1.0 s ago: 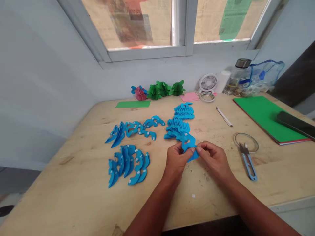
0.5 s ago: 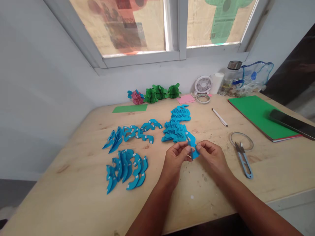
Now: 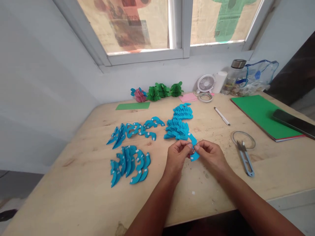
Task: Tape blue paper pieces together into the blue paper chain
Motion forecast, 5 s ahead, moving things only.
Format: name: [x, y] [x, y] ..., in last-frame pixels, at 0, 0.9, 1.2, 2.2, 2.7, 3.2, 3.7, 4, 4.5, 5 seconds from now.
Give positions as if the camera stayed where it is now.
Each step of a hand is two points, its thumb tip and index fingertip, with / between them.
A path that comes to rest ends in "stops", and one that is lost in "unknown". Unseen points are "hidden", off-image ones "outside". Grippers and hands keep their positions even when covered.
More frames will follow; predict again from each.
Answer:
wavy blue paper piece: [193, 147] [175, 149] [122, 168] [124, 159] [105, 182] stops
left hand: [193, 145]/[192, 147] [172, 137]/[170, 142] [124, 160]/[122, 163] [127, 155]/[130, 152] [184, 141]/[186, 139] [186, 142]/[186, 140] [204, 158]/[205, 154] [205, 146]/[204, 148] stops
right hand: [194, 147]/[195, 152] [188, 158]/[188, 162] [206, 225]/[194, 207] [208, 208]/[198, 199] [206, 202]/[196, 197] [206, 199]/[197, 193] [207, 151]/[207, 160] [210, 153]/[209, 162] [249, 144]/[244, 144] [247, 144]/[243, 146]

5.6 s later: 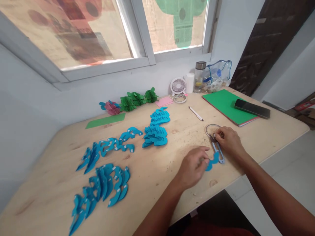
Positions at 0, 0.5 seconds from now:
wavy blue paper piece: [213, 161] [227, 166]
left hand: [207, 160]/[210, 163] [221, 165]/[224, 169]

